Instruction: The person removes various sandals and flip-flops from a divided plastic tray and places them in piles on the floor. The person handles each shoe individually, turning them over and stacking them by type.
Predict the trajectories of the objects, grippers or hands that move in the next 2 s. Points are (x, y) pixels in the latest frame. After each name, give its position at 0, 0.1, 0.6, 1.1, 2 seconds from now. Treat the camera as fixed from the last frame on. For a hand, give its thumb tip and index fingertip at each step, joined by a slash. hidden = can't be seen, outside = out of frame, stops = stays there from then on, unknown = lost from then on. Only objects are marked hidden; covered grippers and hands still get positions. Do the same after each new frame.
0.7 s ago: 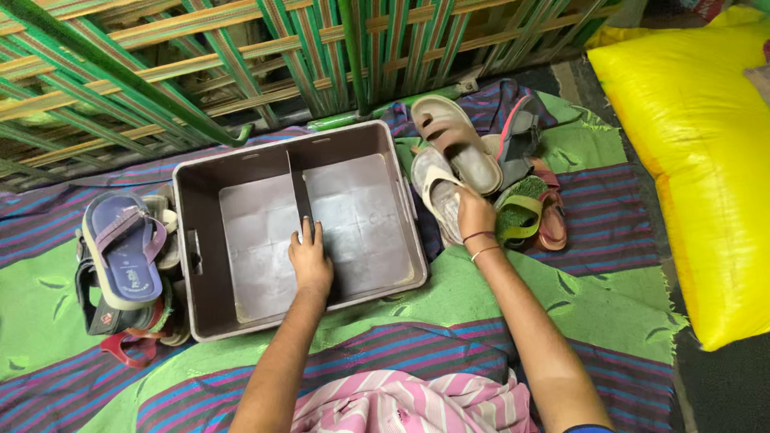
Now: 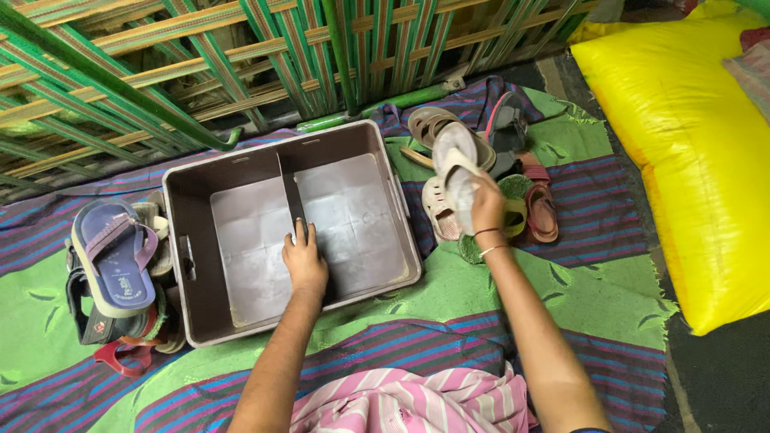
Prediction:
white flip-flop: (458, 174) (441, 184) (419, 202) stops
right hand: (481, 191)/(471, 180) (462, 196)/(451, 187) (458, 230)/(457, 223) (428, 264)/(429, 262) (426, 262)/(436, 257)

